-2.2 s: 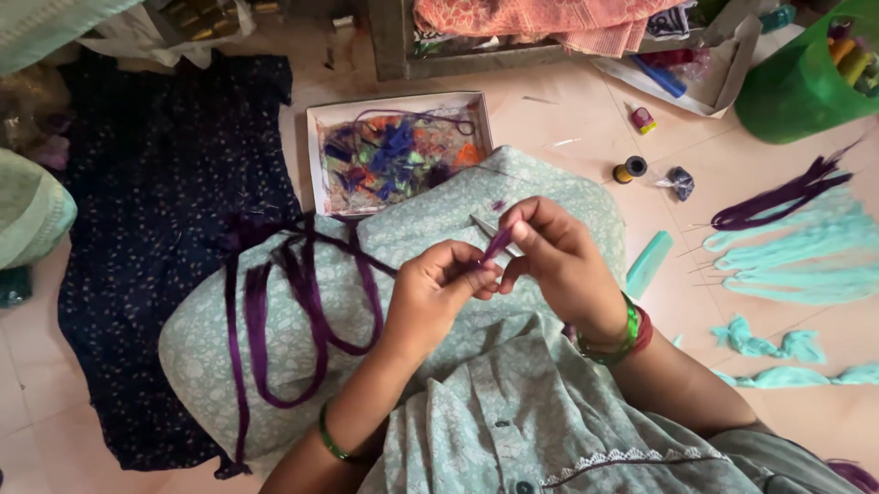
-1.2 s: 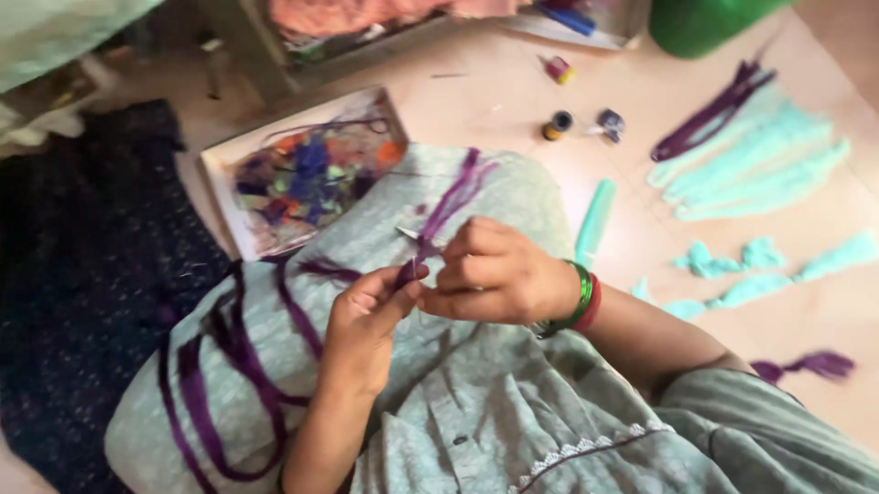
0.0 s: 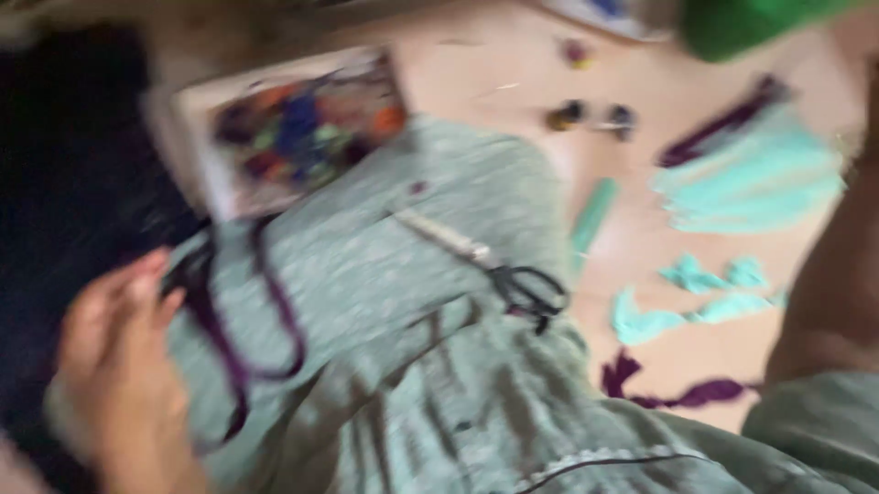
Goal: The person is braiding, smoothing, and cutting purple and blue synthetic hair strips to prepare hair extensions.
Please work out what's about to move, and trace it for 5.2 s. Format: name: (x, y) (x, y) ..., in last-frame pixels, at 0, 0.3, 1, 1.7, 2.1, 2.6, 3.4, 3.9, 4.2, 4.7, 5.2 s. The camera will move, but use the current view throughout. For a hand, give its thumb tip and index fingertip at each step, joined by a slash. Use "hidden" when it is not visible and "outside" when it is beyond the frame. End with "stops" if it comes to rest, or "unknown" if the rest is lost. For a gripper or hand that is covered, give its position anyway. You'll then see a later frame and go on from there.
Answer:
black-handled scissors: (488, 261) (488, 261) (488, 261) (488, 261) (488, 261) (488, 261) (477, 269) (467, 266) (488, 221) (330, 213) (330, 213)
purple hair strip: (282, 372) (282, 372) (239, 357) (165, 313) (183, 305) (147, 311) (174, 304) (188, 294) (199, 300) (223, 274) (192, 271)
left hand: (147, 278)/(148, 266) (280, 304)/(261, 294) (251, 344)/(263, 341) (409, 255)/(398, 216) (421, 258)/(415, 253) (361, 223)/(354, 227) (353, 194)/(364, 196) (365, 201)/(370, 208) (371, 203)/(375, 202) (392, 212)/(390, 209) (402, 202)/(398, 195)

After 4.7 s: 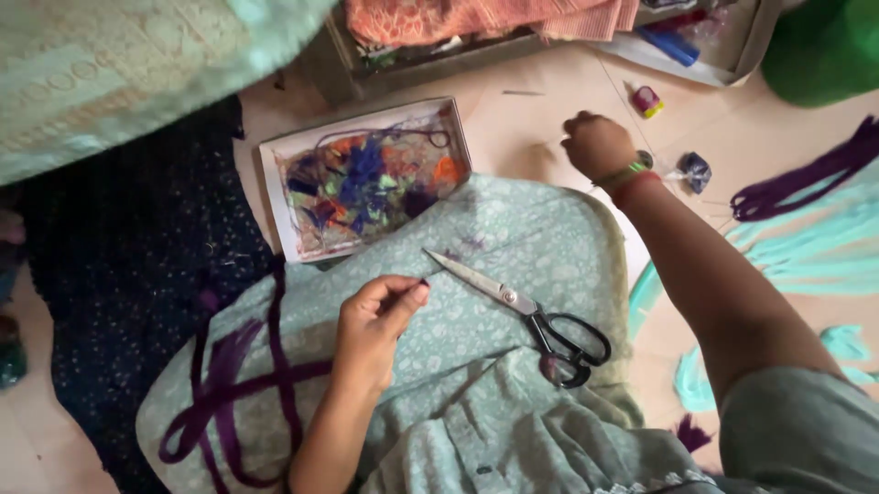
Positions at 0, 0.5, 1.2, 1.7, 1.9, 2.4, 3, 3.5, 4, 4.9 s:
purple hair strip: (261, 381) (244, 383) (237, 388) (226, 410) (231, 398) (237, 388) (237, 391) (236, 389) (241, 385) (419, 317)
long metal needle: hidden hidden (438, 327) (465, 311) (456, 305) (439, 307) (437, 316) (448, 347) (446, 322) hidden
left hand: (422, 294)/(421, 289) (430, 285)/(428, 277) (426, 331)/(433, 326) (412, 339)/(402, 329) (408, 324)/(404, 318) (414, 319)/(414, 311) (417, 323)/(414, 319) (429, 335)/(428, 332) (444, 338)/(446, 325) (435, 343)/(431, 332)
right hand: (566, 144)/(569, 139) (563, 131)/(561, 126) (436, 350)/(410, 327) (444, 332)/(432, 320) (466, 317)/(439, 297) (443, 339)/(443, 328) (439, 344)/(440, 334) (439, 345)/(438, 327) (447, 325)/(445, 319) (484, 346)/(472, 328)

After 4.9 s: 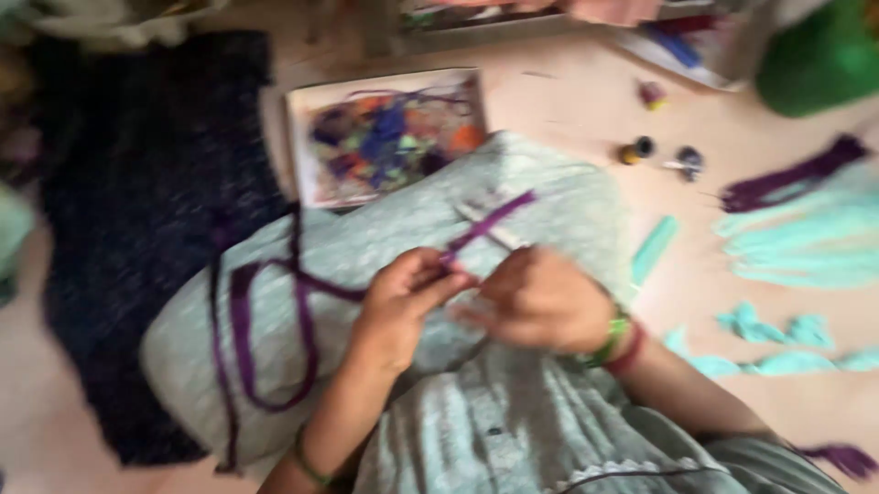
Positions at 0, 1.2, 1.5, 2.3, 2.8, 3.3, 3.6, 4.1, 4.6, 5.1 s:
black-handled scissors: (500, 233) (500, 233) (500, 233) (500, 233) (500, 233) (500, 233) (500, 233) (500, 233) (542, 247) (537, 279)
purple hair strip: (446, 257) (858, 174) hidden hidden hidden hidden hidden hidden hidden hidden
purple hair strip: (277, 405) (277, 405) (277, 405) (331, 356) (337, 365) (314, 307) (298, 313) (297, 331) (288, 334) (280, 334)
left hand: (461, 281)/(456, 272) (247, 310)/(249, 305) (244, 315)/(249, 304) (338, 369)/(307, 363) (296, 393)/(292, 377) (232, 329)/(203, 310) (478, 263)/(471, 233) (456, 252)/(452, 246) (437, 209)/(429, 212) (410, 190)/(414, 190)
right hand: (507, 286)/(498, 268) (752, 196)/(759, 177) (757, 110)/(764, 93) (516, 157)/(507, 146) (380, 356)/(368, 347) (452, 259)/(450, 263) (473, 252)/(466, 250) (531, 251)/(530, 247) (585, 316)/(584, 285) (561, 322)/(566, 325)

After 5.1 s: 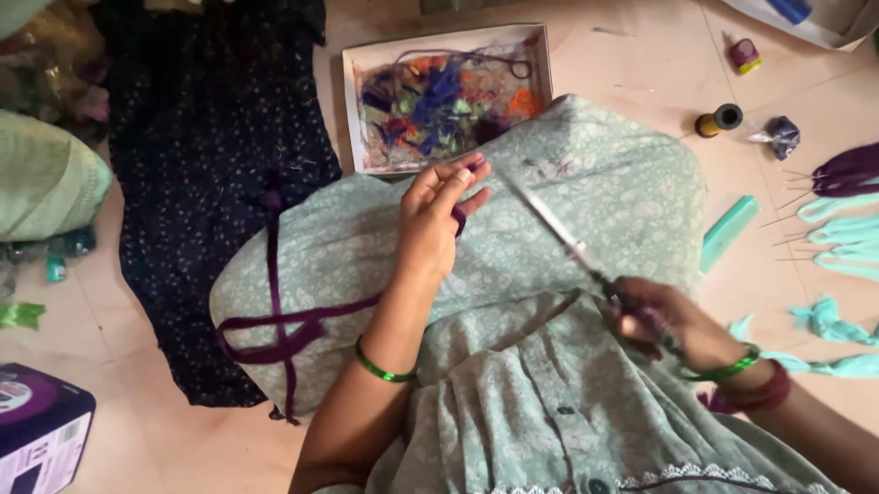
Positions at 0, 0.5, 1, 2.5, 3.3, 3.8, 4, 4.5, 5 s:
black-handled scissors: (593, 272) (558, 268) (583, 264) (583, 264) hidden hidden hidden hidden hidden
long metal needle: (635, 86) (635, 86) hidden (500, 196) (505, 176) (509, 192) (498, 201) (492, 201) (491, 204)
left hand: (462, 173)/(467, 172) (453, 176)/(453, 182) (488, 197)/(485, 193) (477, 202)/(475, 198) (490, 210)/(489, 204) (486, 203)/(484, 195) (478, 200)/(479, 195) stops
right hand: (617, 319)/(621, 321) (570, 322)/(576, 312) (676, 282)/(667, 264) (511, 188)/(507, 179) (499, 209)/(503, 204) (515, 192)/(511, 182) (511, 199)/(506, 186) (502, 219)/(505, 210) (499, 222)/(501, 212)

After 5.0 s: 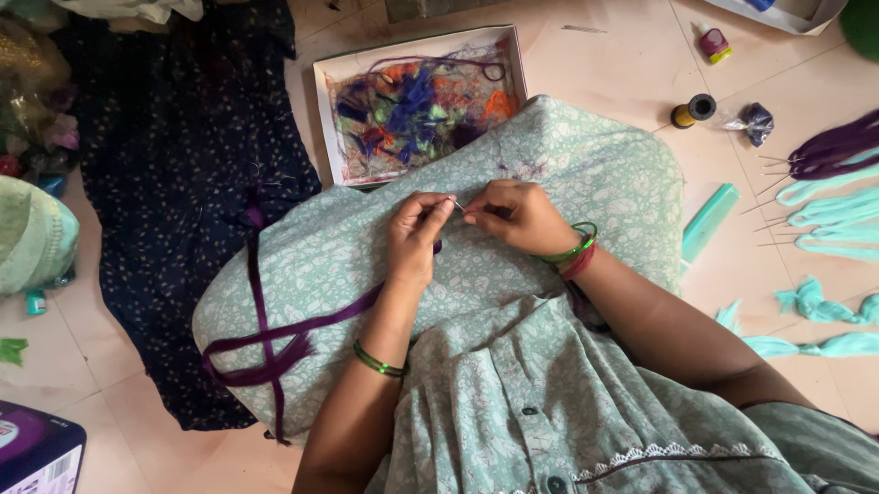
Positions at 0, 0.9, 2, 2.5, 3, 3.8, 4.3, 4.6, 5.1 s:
purple hair strip: (323, 321) (320, 322) (323, 321) (320, 315) (322, 304) (368, 196) (398, 198) (445, 197) (723, 194)
long metal needle: (459, 206) (461, 217) (465, 211) (461, 214) (458, 215) (447, 210) (417, 186) (459, 233) hidden
left hand: (448, 205)/(448, 200) (460, 221)/(458, 223) (467, 224)/(464, 219) (463, 227)/(456, 222) (461, 226)/(457, 221) (298, 231)/(343, 224) (372, 164)/(390, 164) (385, 204)/(465, 164) (496, 250)/(490, 262)
right hand: (472, 222)/(474, 212) (473, 222)/(466, 211) (472, 207)/(472, 202) (473, 210)/(469, 201) (467, 216)/(464, 206) (471, 204)/(462, 203) (459, 221)/(463, 172) (536, 241)/(528, 235) outside

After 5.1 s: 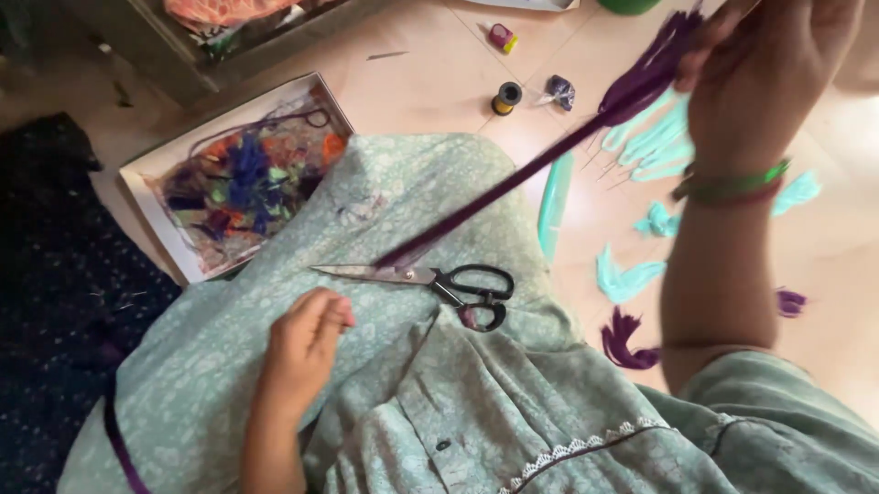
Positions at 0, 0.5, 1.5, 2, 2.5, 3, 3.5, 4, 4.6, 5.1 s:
black-handled scissors: hidden hidden (376, 290) (376, 290) (376, 290) (376, 290) (376, 290) (376, 290) (454, 266) (457, 255)
purple hair strip: (522, 176) (760, 1) hidden hidden hidden hidden hidden hidden hidden hidden
purple hair strip: (114, 432) (114, 432) outside (201, 462) (186, 401) (112, 461) (92, 471) outside (95, 480) (117, 461)
left hand: (342, 301)/(345, 313) (276, 312)/(275, 306) outside outside (86, 491)/outside (276, 291)/(269, 280) (246, 292)/(242, 292) (181, 281)/(168, 284) (222, 205)/(195, 181) (204, 219)/(210, 209)
right hand: outside (711, 19)/(705, 23) (442, 101)/(416, 97) (272, 405)/(264, 398) (297, 284)/(299, 288) (317, 266)/(322, 271) (303, 250)/(310, 250) (404, 229)/(396, 221) (507, 278)/(485, 254) (494, 271)/(486, 256)

